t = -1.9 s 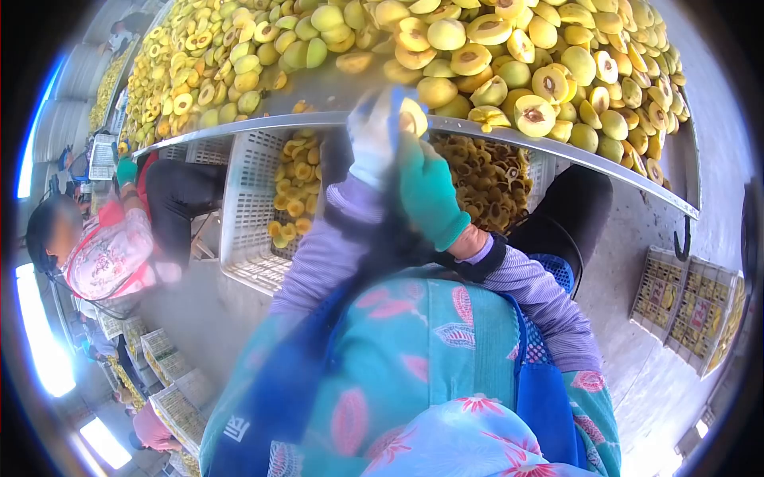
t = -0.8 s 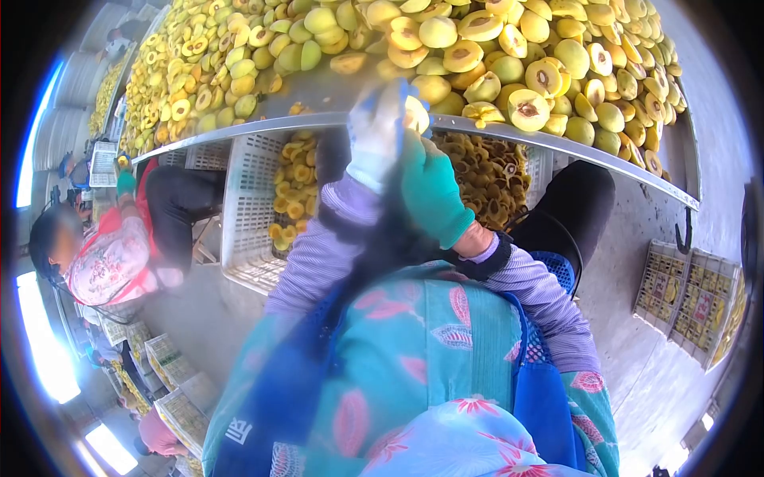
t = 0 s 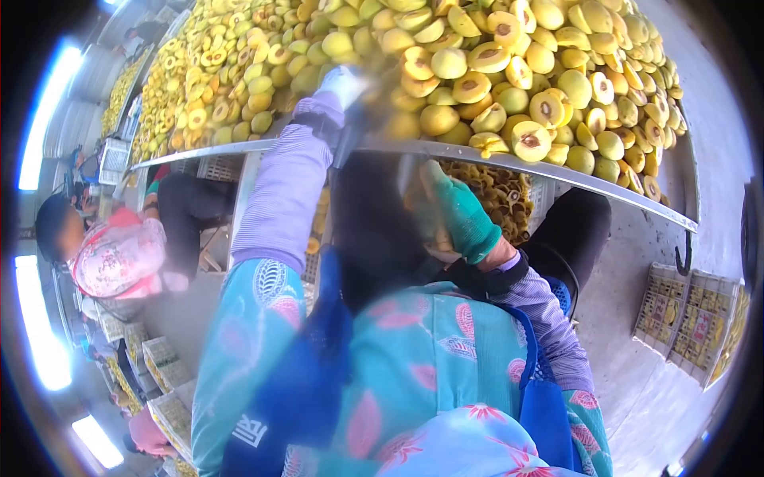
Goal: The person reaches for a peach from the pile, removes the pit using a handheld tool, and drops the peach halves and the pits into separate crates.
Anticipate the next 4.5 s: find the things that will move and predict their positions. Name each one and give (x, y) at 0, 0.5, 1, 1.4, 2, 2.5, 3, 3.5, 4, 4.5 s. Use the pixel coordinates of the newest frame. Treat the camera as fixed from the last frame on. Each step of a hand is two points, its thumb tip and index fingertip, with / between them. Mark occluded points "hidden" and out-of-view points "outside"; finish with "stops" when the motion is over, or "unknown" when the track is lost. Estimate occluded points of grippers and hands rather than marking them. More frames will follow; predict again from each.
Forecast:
wooden-handled pitting tool: (432, 215) (422, 173) (414, 198) (419, 205) (428, 220) (408, 212) (437, 189) (452, 167) (412, 197) (417, 205)
yellow peach half: (375, 100) (394, 114) (403, 138) (417, 138) (428, 151) (383, 151) hidden hidden hidden hidden
yellow peach half: hidden hidden hidden hidden hidden hidden hidden (416, 119) (401, 137) (415, 139)
left hand: (369, 82)/(353, 76) (389, 121)/(386, 101) (416, 139)/(419, 124) (428, 139)/(420, 134) (423, 140)/(430, 129) (366, 133)/(381, 125) (395, 99)/(391, 79) (428, 127)/(412, 101) (412, 143)/(417, 122) (416, 124)/(416, 117)
right hand: (434, 167)/(418, 183) (423, 163)/(420, 123) (411, 166)/(409, 162) (408, 162)/(398, 161) (429, 158)/(418, 192) (404, 162)/(402, 204) (427, 182)/(426, 156) (437, 162)/(444, 135) (416, 174)/(414, 161) (411, 177)/(407, 160)

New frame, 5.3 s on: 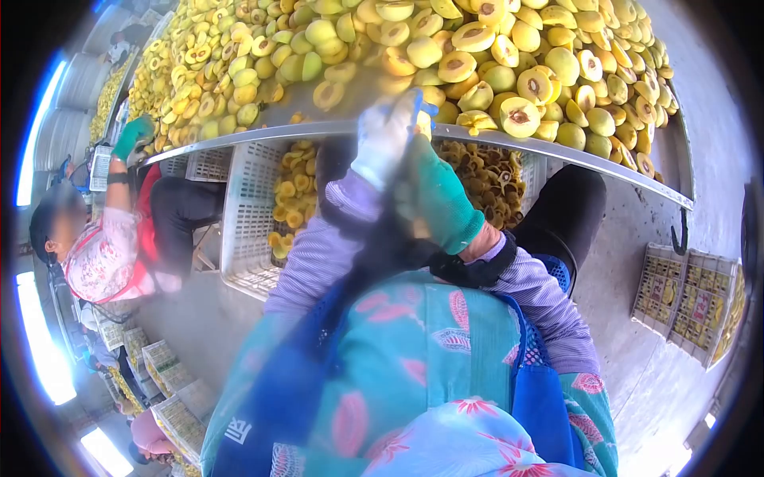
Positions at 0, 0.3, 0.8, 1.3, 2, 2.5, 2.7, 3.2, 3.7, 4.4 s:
wooden-handled pitting tool: (413, 197) (423, 192) (407, 187) (426, 201) (422, 197) (418, 194) (411, 199) (429, 210) hidden hidden
yellow peach half: (421, 124) (424, 127) (394, 129) hidden hidden hidden hidden hidden hidden hidden
yellow peach half: (328, 95) (328, 95) (328, 95) (354, 104) (394, 118) (399, 128) (408, 133) hidden hidden hidden
yellow peach half: (340, 72) (340, 72) (340, 72) (340, 72) (340, 72) (340, 72) (340, 72) (340, 72) (376, 95) (402, 116)
left hand: (414, 99)/(422, 102) (417, 109)/(430, 97) (380, 95)/(412, 115) (347, 99)/(328, 87) (406, 127)/(401, 120) (402, 132)/(410, 102) (411, 116)/(417, 118) (312, 89)/(288, 89) (386, 107)/(384, 92) (407, 114)/(402, 86)
right hand: (419, 136)/(401, 160) (428, 134)/(411, 164) (404, 141)/(403, 174) (413, 196)/(408, 177) (392, 163)/(388, 145) (404, 152)/(396, 169) (406, 142)/(394, 177) (433, 167)/(415, 175) (388, 126)/(392, 125) (400, 158)/(394, 129)

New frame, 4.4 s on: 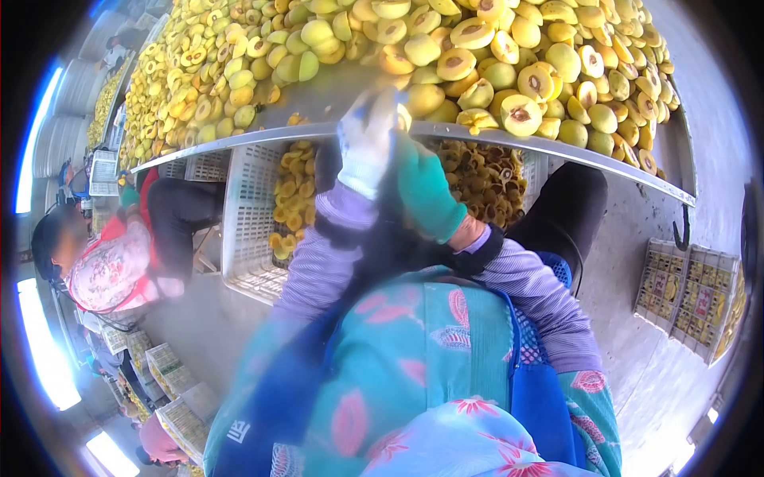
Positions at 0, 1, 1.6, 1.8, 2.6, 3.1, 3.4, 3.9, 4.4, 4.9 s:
wooden-handled pitting tool: hidden (420, 189) (399, 194) (413, 176) hidden hidden hidden (421, 181) (397, 176) (436, 199)
yellow peach half: (401, 117) (410, 131) (377, 138) (319, 149) hidden hidden hidden hidden hidden hidden
yellow peach half: hidden hidden hidden hidden (386, 79) (391, 100) (406, 103) (410, 117) (379, 123) hidden
left hand: (406, 115)/(400, 85) (407, 110)/(424, 121) (374, 113)/(391, 130) (342, 128)/(336, 124) (389, 80)/(380, 64) (399, 88)/(397, 77) (408, 100)/(403, 89) (403, 113)/(405, 97) (378, 132)/(376, 109) (390, 86)/(373, 69)
right hand: (400, 160)/(393, 131) (418, 142)/(411, 174) (386, 147)/(385, 186) (411, 145)/(409, 180) (416, 144)/(414, 108) (412, 145)/(409, 122) (402, 156)/(399, 140) (408, 129)/(407, 161) (390, 134)/(395, 170) (425, 178)/(414, 166)

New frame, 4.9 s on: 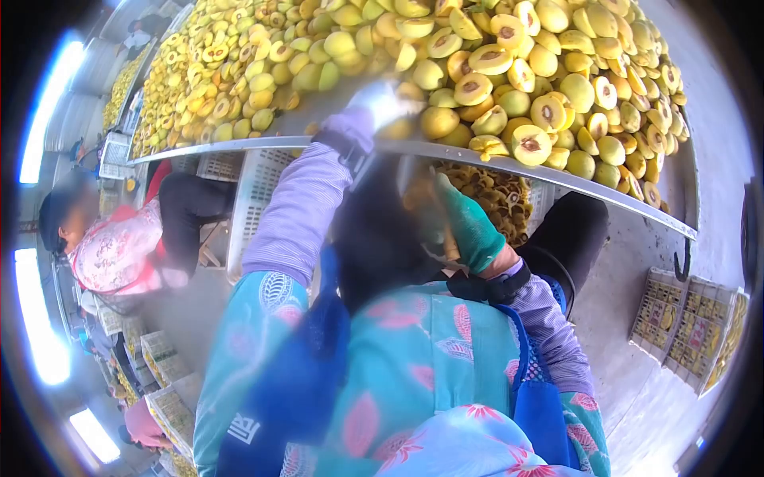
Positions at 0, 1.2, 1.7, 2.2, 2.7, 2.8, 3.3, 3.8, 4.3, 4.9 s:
wooden-handled pitting tool: (443, 221) hidden hidden hidden (430, 215) (433, 207) (430, 200) (435, 215) hidden hidden
yellow peach half: (408, 95) (401, 133) (420, 145) (434, 149) (448, 151) (447, 149) (424, 147) hidden hidden hidden
yellow peach half: hidden hidden hidden hidden hidden hidden hidden hidden (407, 128) (424, 142)
left hand: (407, 106)/(393, 86) (407, 143)/(411, 127) (431, 149)/(431, 134) (432, 142)/(438, 129) (451, 130)/(458, 136) (451, 135)/(460, 132) (419, 117)/(443, 135) (407, 128)/(399, 104) (416, 130)/(420, 115) (424, 139)/(424, 119)
right hand: (434, 200)/(424, 187) (424, 173)/(428, 151) (417, 196)/(415, 162) (411, 183)/(416, 161) (439, 163)/(417, 185) (442, 160)/(424, 181) (430, 158)/(432, 193) (428, 194)/(419, 190) (418, 170)/(409, 151) (411, 168)/(397, 183)

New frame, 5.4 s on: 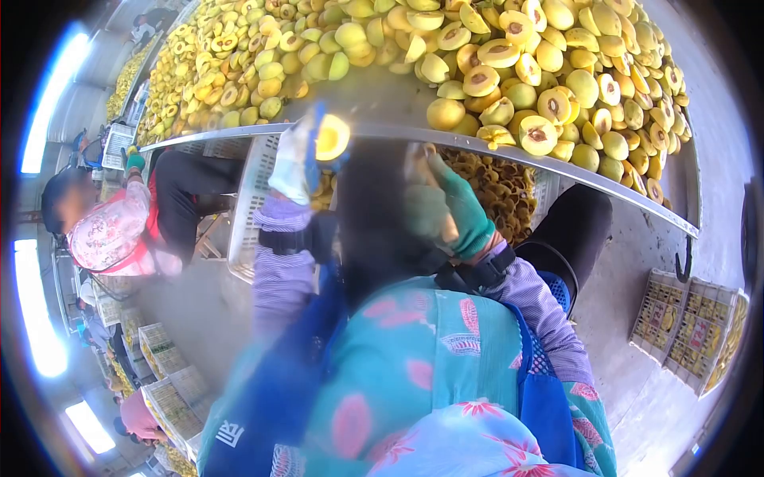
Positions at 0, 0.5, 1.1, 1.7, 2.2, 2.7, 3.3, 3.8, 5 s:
wooden-handled pitting tool: (434, 191) hidden hidden (424, 197) (433, 194) (438, 192) (451, 181) (441, 191) (439, 190)
yellow peach half: hidden (418, 71) (440, 112) (447, 120) (454, 121) (460, 126) (444, 128) hidden hidden
yellow peach half: hidden hidden (355, 93) (355, 93) (355, 93) (355, 93) (355, 93) hidden (329, 152)
left hand: (323, 116)/(325, 115) (422, 76)/(420, 66) (449, 123)/(441, 92) (449, 114)/(451, 109) (458, 103)/(459, 110) (464, 108)/(467, 118) (441, 108)/(459, 123) (372, 90)/(361, 82) (335, 134)/(330, 130)
right hand: (438, 157)/(438, 180) (451, 167)/(453, 139) (434, 150)/(433, 138) (430, 146)/(416, 157) (450, 134)/(427, 158) (452, 136)/(428, 153) (453, 139)/(449, 172) (427, 175)/(424, 174) (444, 150)/(430, 178)

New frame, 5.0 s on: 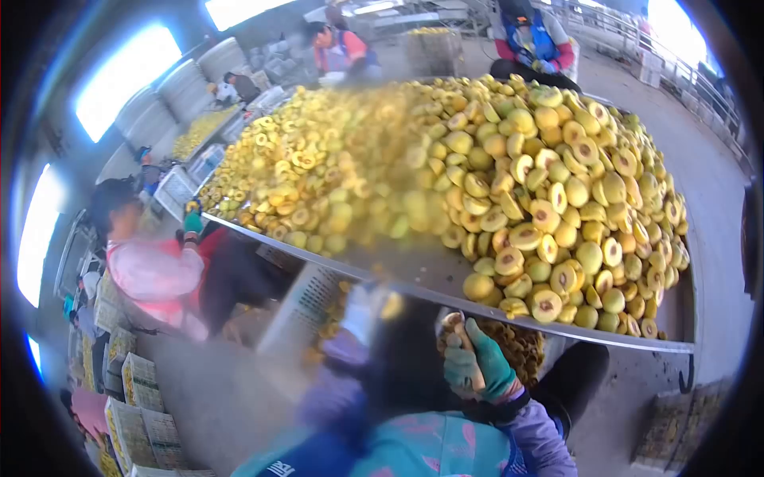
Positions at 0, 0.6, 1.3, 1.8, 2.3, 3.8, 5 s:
wooden-handled pitting tool: (466, 348) (555, 134) (489, 182) (465, 296) (470, 326) (455, 354) (439, 339)
yellow peach half: hidden hidden hidden (429, 262) (458, 290) (478, 299) hidden
left hand: (394, 291)/(389, 285) (534, 123)/(521, 98) (468, 188)/(456, 165) (420, 252)/(438, 247) (459, 298)/(460, 288) (477, 308)/(485, 294) (360, 237)/(372, 232)
right hand: (473, 321)/(461, 340) (547, 136)/(556, 133) (487, 190)/(492, 180) (463, 304)/(463, 284) (459, 321)/(462, 313) (468, 315)/(460, 335) (437, 317)/(431, 326)

